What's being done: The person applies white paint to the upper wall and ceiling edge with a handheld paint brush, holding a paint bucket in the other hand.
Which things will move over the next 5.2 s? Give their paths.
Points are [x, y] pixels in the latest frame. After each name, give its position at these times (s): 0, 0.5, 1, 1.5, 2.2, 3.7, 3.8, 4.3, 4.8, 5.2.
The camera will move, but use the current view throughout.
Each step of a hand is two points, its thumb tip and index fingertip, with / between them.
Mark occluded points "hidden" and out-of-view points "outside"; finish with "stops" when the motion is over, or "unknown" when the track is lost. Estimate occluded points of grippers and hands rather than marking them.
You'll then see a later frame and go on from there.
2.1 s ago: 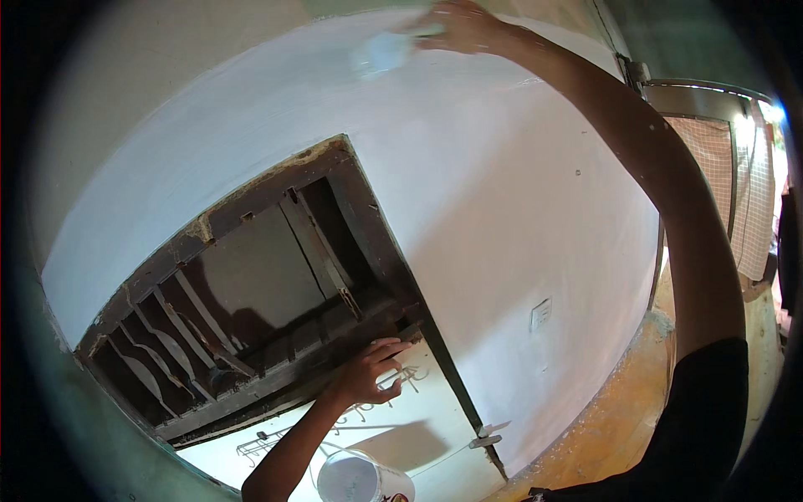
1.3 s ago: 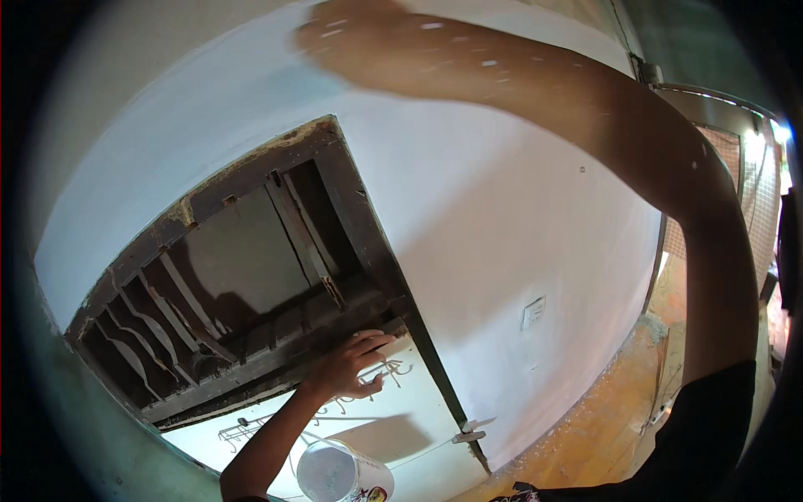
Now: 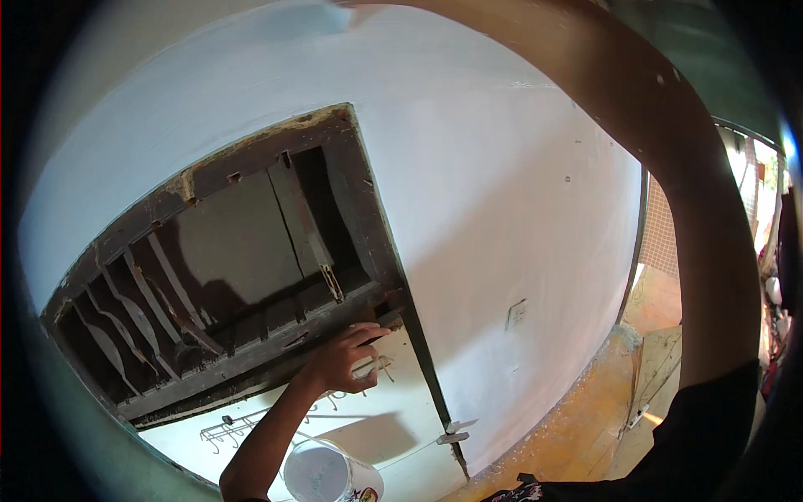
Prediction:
wide paint brush: [341, 13] outside [509, 8] [270, 23] [517, 39] [462, 427] [444, 429] [409, 448] [417, 453] [410, 459]
left hand: [376, 374]/[373, 361] [376, 374]/[373, 363] [379, 371]/[377, 359] [374, 373]/[374, 361] [377, 371]/[374, 361] outside outside [293, 444]/[286, 437] [276, 433]/[282, 446] [308, 467]/[318, 474]
right hand: outside outside [526, 5]/outside [303, 16]/[301, 1] [532, 34]/[531, 21] [481, 442]/[478, 440] [462, 445]/[460, 443] [428, 466]/[427, 459] [435, 474]/[433, 471] [427, 483]/[425, 479]

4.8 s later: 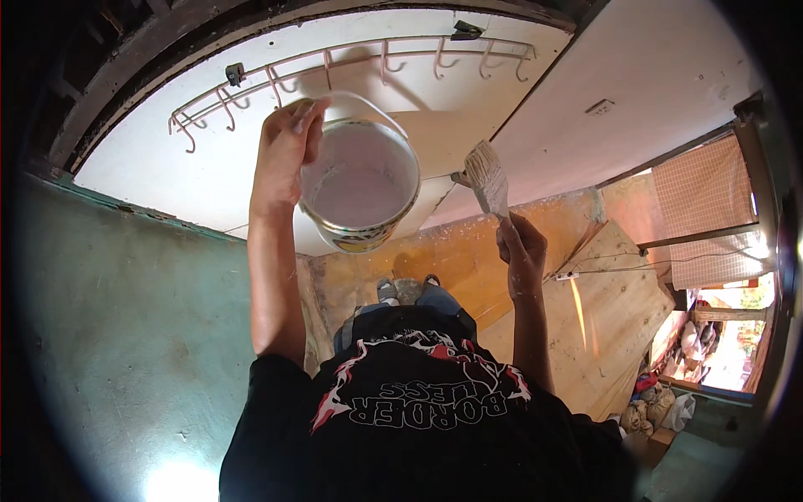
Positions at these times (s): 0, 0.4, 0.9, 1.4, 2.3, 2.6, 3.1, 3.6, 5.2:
wide paint brush: [491, 186] [488, 190] [491, 208] [513, 233] [572, 280] [583, 274] [568, 283] [551, 316] [524, 352]
white paint bucket: [359, 183] [370, 204] [410, 235] [467, 261] [528, 295] [526, 281] [518, 292] [517, 319] [485, 337]
left hand: [320, 101]/[323, 124] [361, 166]/[367, 180] [424, 239]/[428, 237] [475, 277]/[476, 265] [477, 235]/[474, 230] [471, 224]/[465, 223] [453, 226]/[449, 224] [492, 235]/[484, 237] [372, 269]/[375, 266]
right hand: [505, 222]/[497, 216] [501, 231]/[493, 224] [463, 232]/[445, 230] [495, 248]/[483, 254] [557, 282]/[546, 291] [565, 274]/[555, 281] [550, 282]/[538, 287] [538, 312]/[527, 318] [514, 344]/[505, 346]

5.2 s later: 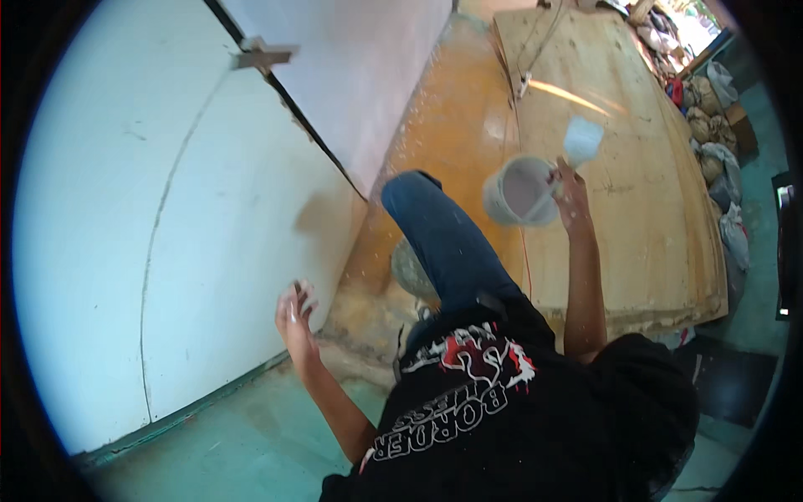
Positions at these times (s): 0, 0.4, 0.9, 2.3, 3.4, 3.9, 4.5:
wide paint brush: [581, 144] [615, 158] [596, 157] [573, 88] [554, 45] [558, 67] [589, 97]
white paint bucket: [522, 192] [549, 219] [552, 188] [508, 120] [523, 71] [501, 95] [522, 113]
left hand: [290, 289]/[297, 281] [298, 319]/[303, 310] [338, 261]/[340, 258] [326, 119]/[330, 122] [283, 80]/[281, 85] [324, 118]/[326, 121] [336, 83]/[337, 87]
right hand: [559, 152]/[554, 168] [591, 164]/[587, 176] [581, 167]/[581, 182] [563, 92]/[560, 105] [545, 52]/[543, 62] [544, 73]/[539, 85] [570, 100]/[563, 106]

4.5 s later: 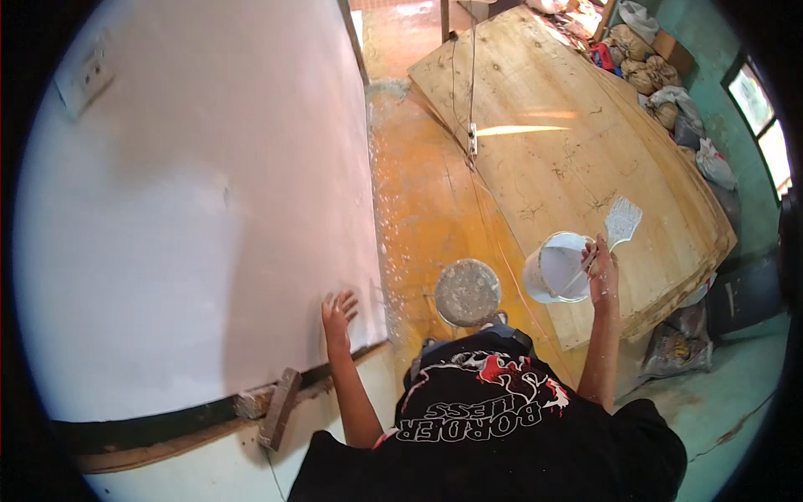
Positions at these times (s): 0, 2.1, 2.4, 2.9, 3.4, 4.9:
wide paint brush: [620, 226] [496, 109] [508, 82] [469, 67] [442, 83] [456, 98]
white paint bucket: [560, 269] [493, 167] [493, 150] [472, 137] [442, 125] [483, 185]
left hand: [337, 295]/[336, 291] [378, 352]/[370, 346] [379, 338]/[375, 334] [391, 331]/[386, 331] [443, 318]/[435, 327] [539, 393]/[527, 394]
right hand: [603, 237]/[596, 244] [495, 128]/[493, 133] [507, 98]/[508, 108] [469, 82]/[473, 92] [446, 98]/[448, 104] [464, 112]/[460, 121]

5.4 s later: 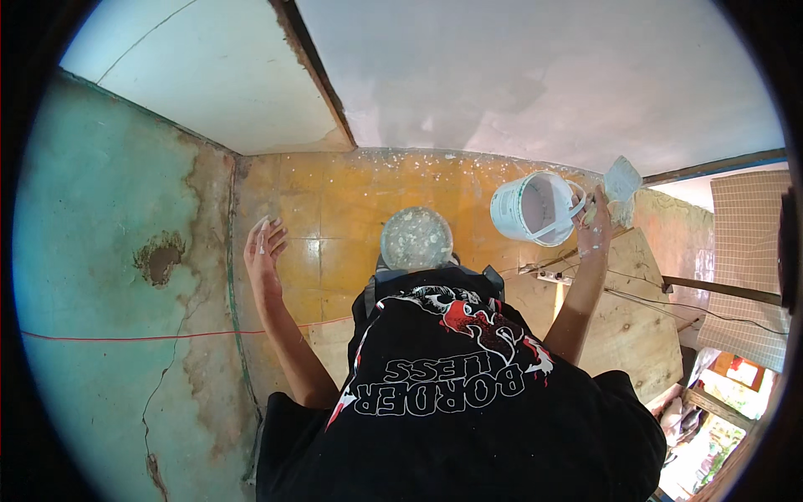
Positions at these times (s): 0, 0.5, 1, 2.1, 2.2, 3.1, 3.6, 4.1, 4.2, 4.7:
wide paint brush: [617, 183] [619, 204] [599, 196] [425, 97] [398, 86] outside hidden hidden hidden hidden
white paint bucket: [533, 208] [574, 230] [555, 229] [345, 171] [336, 161] [561, 33] outside hidden hidden hidden
left hand: [265, 228]/[268, 219] [321, 227]/[318, 216] [325, 252]/[319, 240] [251, 219]/[246, 227] [248, 200]/[244, 209] outside/[488, 17] outside unknown
right hand: [599, 190]/[590, 189] [603, 210]/[596, 218] [584, 205]/[578, 214] [403, 125]/[394, 134] [375, 114]/[368, 129] outside unknown

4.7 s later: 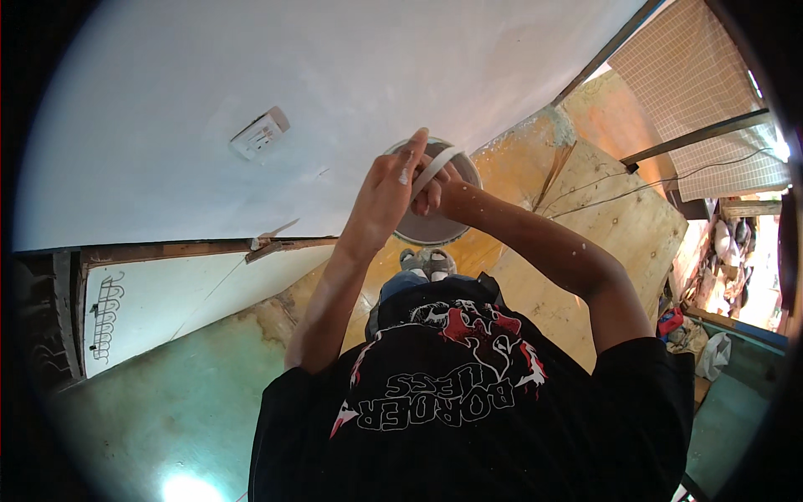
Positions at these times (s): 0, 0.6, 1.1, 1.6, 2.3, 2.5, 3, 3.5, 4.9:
wide paint brush: hidden hidden hidden hidden hidden hidden hidden [406, 194] [435, 213]
white paint bucket: [430, 195] [425, 218] [407, 229] [391, 225] [367, 218] [362, 217] [374, 197] [360, 196] [381, 219]
left hand: [418, 133]/[441, 182] [430, 158]/[450, 207] [415, 165]/[440, 211] [403, 168]/[429, 211] [374, 157]/[401, 200] [370, 152]/[393, 194] [397, 156]/[396, 178] [379, 167]/[381, 171] [373, 182]/[380, 204]
right hand: [407, 202]/[402, 199] [420, 222]/[404, 202] [412, 220]/[398, 203] [406, 227]/[400, 213] [391, 213]/[386, 202] [388, 207]/[381, 197] [411, 200]/[409, 191] [438, 216]/[442, 211] [466, 218]/[465, 231]

